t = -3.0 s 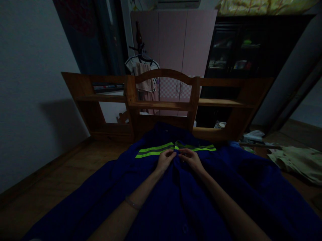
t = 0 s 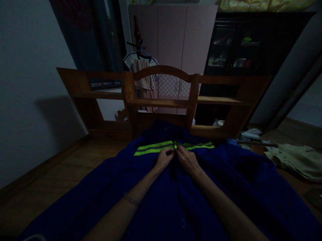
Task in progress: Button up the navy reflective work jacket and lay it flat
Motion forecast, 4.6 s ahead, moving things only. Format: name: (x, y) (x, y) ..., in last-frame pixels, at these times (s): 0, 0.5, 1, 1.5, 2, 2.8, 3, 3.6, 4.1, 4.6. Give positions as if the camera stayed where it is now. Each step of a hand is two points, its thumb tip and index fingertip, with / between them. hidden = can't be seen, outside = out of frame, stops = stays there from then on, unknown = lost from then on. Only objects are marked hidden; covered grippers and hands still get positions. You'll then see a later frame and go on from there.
right hand: (179, 153)/(176, 153) (180, 151)/(178, 151) (180, 151)/(178, 151) (180, 151)/(178, 151) (181, 152)/(179, 151) (181, 151)/(181, 148) (179, 153)/(178, 149) stops

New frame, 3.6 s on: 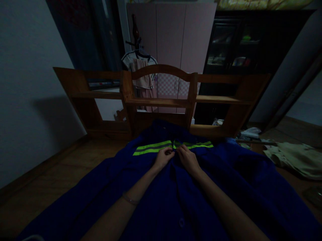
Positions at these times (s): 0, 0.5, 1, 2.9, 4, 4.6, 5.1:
left hand: (175, 152)/(174, 151) (174, 153)/(174, 151) (174, 154)/(172, 152) (175, 154)/(173, 154) (175, 152)/(173, 152) (172, 149)/(171, 149) (123, 152)/(119, 145)
right hand: (179, 152)/(176, 151) (178, 152)/(176, 150) (177, 152)/(177, 150) (183, 148)/(182, 146) (183, 148)/(181, 147) (178, 152)/(176, 149) (178, 152)/(176, 150)

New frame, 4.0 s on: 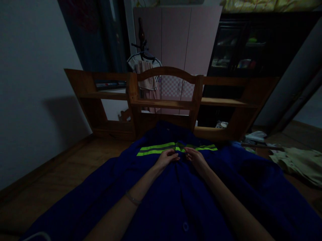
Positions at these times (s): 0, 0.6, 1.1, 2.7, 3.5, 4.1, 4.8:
left hand: (179, 154)/(176, 153) (176, 151)/(174, 151) (127, 152)/(123, 145) (186, 178)/(182, 171) (179, 167)/(176, 163) (178, 162)/(180, 158) (174, 181)/(174, 179)
right hand: (187, 150)/(185, 149) (182, 154)/(180, 151) (182, 154)/(180, 152) (241, 226)/(225, 205) (187, 177)/(179, 173) (182, 170)/(180, 169) (184, 171)/(183, 171)

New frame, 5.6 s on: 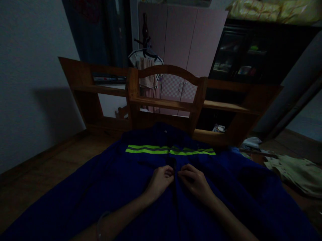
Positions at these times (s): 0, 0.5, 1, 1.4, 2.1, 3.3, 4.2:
navy reflective work jacket: (175, 191) (175, 194) (175, 196) stops

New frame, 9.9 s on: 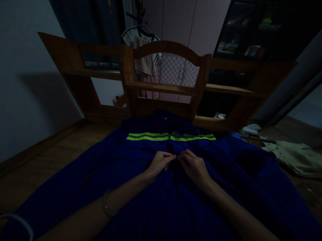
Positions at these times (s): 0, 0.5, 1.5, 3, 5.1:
navy reflective work jacket: (175, 179) (175, 178) (175, 178) (176, 179) (172, 170)
right hand: (181, 158)/(178, 159) (181, 158)/(179, 159) (181, 156)/(180, 157) (180, 158)/(179, 159) (220, 122)/(218, 119)

